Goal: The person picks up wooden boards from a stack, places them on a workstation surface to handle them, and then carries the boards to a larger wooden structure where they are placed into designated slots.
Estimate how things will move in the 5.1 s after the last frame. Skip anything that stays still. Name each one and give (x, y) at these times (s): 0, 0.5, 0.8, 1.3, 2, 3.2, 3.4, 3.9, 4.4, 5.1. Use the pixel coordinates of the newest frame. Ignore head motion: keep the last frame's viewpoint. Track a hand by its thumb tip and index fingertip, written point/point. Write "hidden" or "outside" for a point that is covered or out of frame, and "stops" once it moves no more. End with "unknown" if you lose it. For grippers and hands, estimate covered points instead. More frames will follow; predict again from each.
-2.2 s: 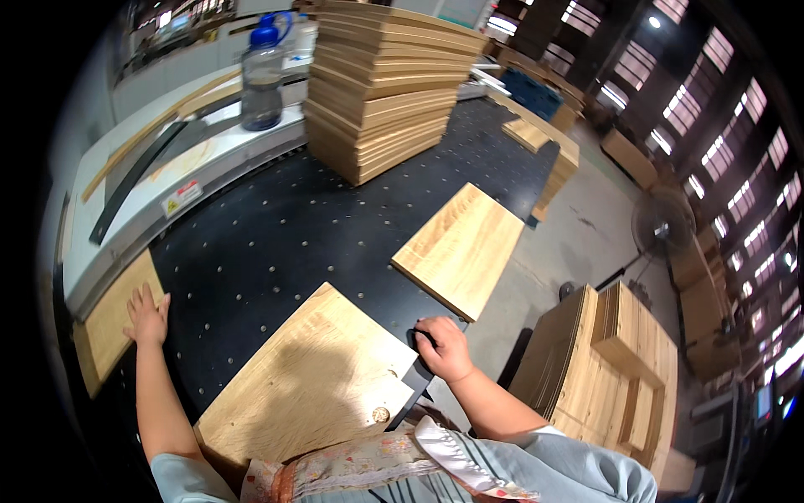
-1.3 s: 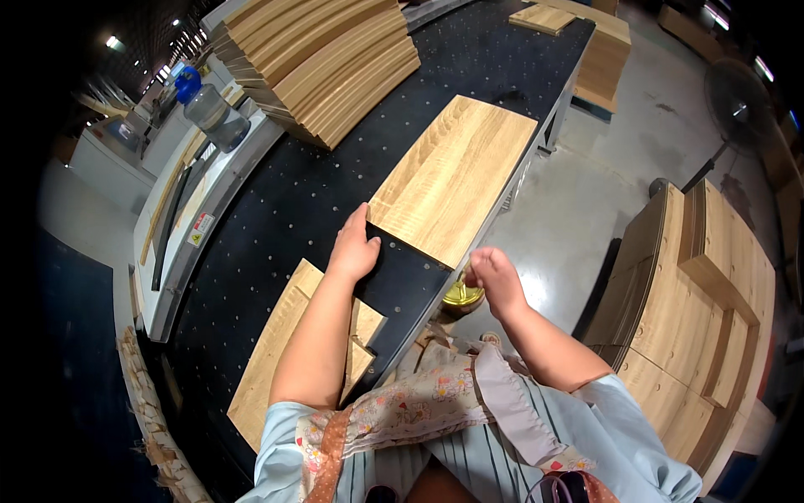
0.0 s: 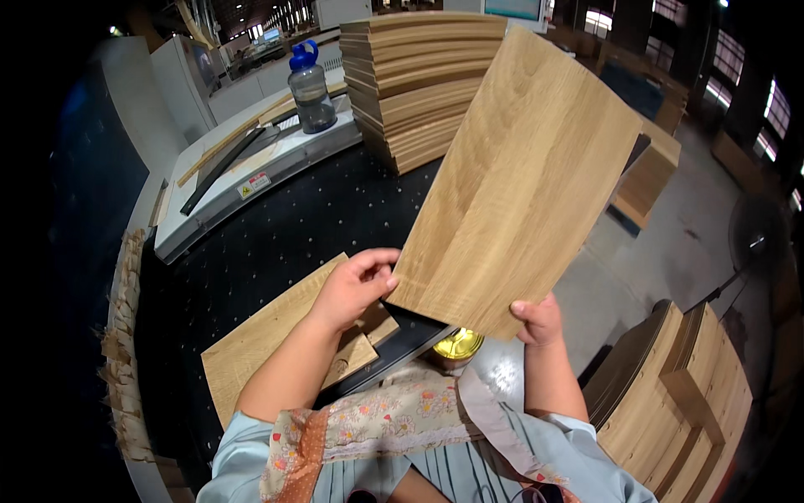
plain oak-grain wooden board: (513, 189) (447, 171) (422, 165) (260, 205) (278, 240) (301, 239) (302, 240) (293, 234) (287, 233) (277, 248)
left hand: (396, 280)/(400, 258) (349, 293)/(351, 273) (338, 285)/(341, 270) (285, 238)/(324, 217) (309, 253)/(334, 236) (294, 257)/(323, 240) (293, 254)/(322, 238) unknown
right hand: (517, 305)/(512, 267) (466, 301)/(461, 264) (448, 289)/(444, 256) (400, 263)/(380, 233) (383, 272)/(345, 253) (329, 302)/(307, 270) (327, 302)/(304, 269) (326, 313)/(303, 280) (324, 314)/(298, 284) (341, 295)/(318, 262)

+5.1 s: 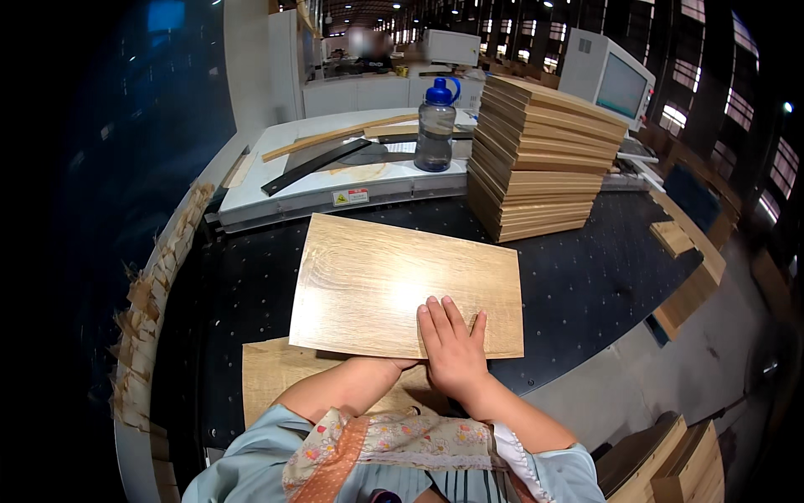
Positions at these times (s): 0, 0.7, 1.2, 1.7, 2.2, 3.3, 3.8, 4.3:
plain oak-grain wooden board: (406, 287) (385, 287) (402, 291) (420, 295) (428, 293) (388, 307) (384, 312) (356, 301)
small stack of drilled wooden boards: (291, 367) (291, 367) (291, 367) (291, 367) (329, 387) (352, 396) (369, 395) (367, 380)
right hand: (436, 346)/(426, 308) (437, 341)/(419, 305) (447, 352)/(417, 345) (478, 343)/(458, 324) (476, 337)/(455, 326) (430, 340)/(408, 329) (422, 343)/(401, 335) (382, 326)/(368, 316)

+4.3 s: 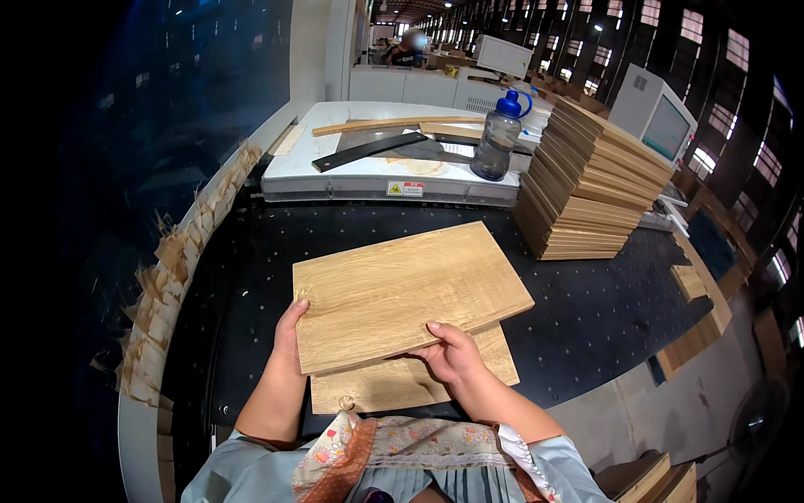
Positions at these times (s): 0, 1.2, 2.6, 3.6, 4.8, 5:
right hand: (433, 325)/(417, 312) (429, 314)/(410, 308) (427, 308)/(411, 301) stops

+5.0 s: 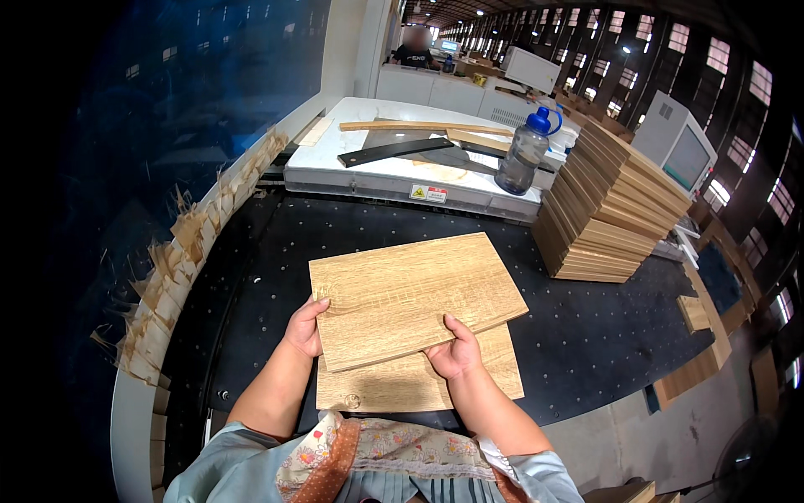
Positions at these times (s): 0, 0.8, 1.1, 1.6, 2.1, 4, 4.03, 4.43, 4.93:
plain oak-grain wooden board: (415, 297) (413, 297) (413, 298) (412, 297) (413, 299) (526, 306) (518, 303) (429, 258) (386, 248)
left hand: (329, 303)/(340, 282) (329, 303)/(340, 282) (328, 303)/(340, 283) (328, 303)/(341, 284) (326, 303)/(342, 290) (334, 378)/(327, 376) (333, 387)/(326, 386) (322, 413)/(315, 388) (318, 414)/(307, 391)

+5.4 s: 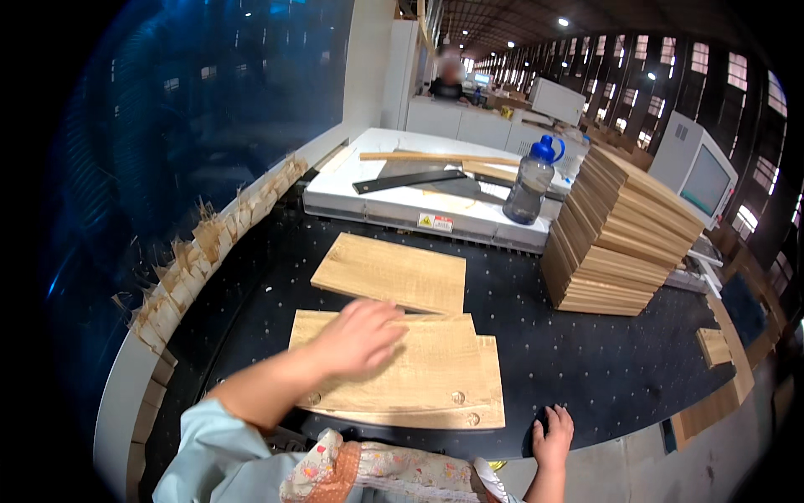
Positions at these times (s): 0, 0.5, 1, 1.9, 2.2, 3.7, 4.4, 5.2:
plain oak-grain wooden board: (392, 272) (390, 271) (367, 255) (327, 239) (326, 240) hidden hidden hidden
small stack of drilled wooden boards: (402, 371) (402, 371) (402, 371) (402, 371) (402, 371) (402, 371) (411, 373) (495, 421)
left hand: (386, 351)/(400, 330) (403, 305)/(410, 286) (368, 287)/(374, 269) (370, 269)/(379, 250) (370, 268)/(379, 250) (394, 272)/(411, 240) (324, 367)/(323, 339) (405, 375)/(418, 351)
right hand: (539, 422)/(551, 408) (535, 427)/(550, 413) (543, 430)/(556, 416) (546, 428)/(558, 414) (547, 430)/(559, 416) (535, 425)/(547, 415) (492, 389)/(503, 377) (577, 469)/(595, 430)

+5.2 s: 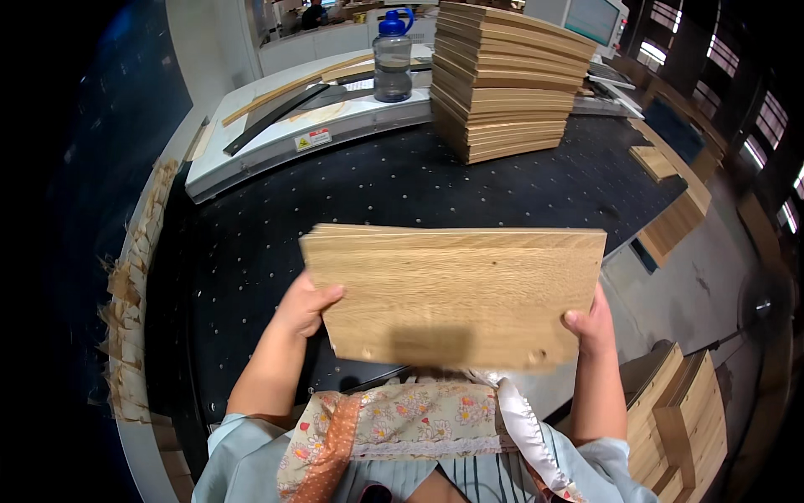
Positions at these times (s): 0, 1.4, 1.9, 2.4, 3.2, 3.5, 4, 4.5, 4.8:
small stack of drilled wooden boards: (455, 297) (546, 380) (594, 470) (615, 485) (626, 487) (627, 485) (634, 495) outside outside
left hand: (343, 292)/(347, 264) (513, 313)/(517, 293) (638, 411)/(628, 418) (656, 439)/(652, 443) (649, 452)/(648, 453) (650, 451)/(649, 452) (656, 464)/(655, 461) (667, 478)/(661, 477) (667, 481)/(662, 480)
right hand: (565, 314)/(565, 268) (567, 455)/(576, 442) outside outside outside outside outside outside outside

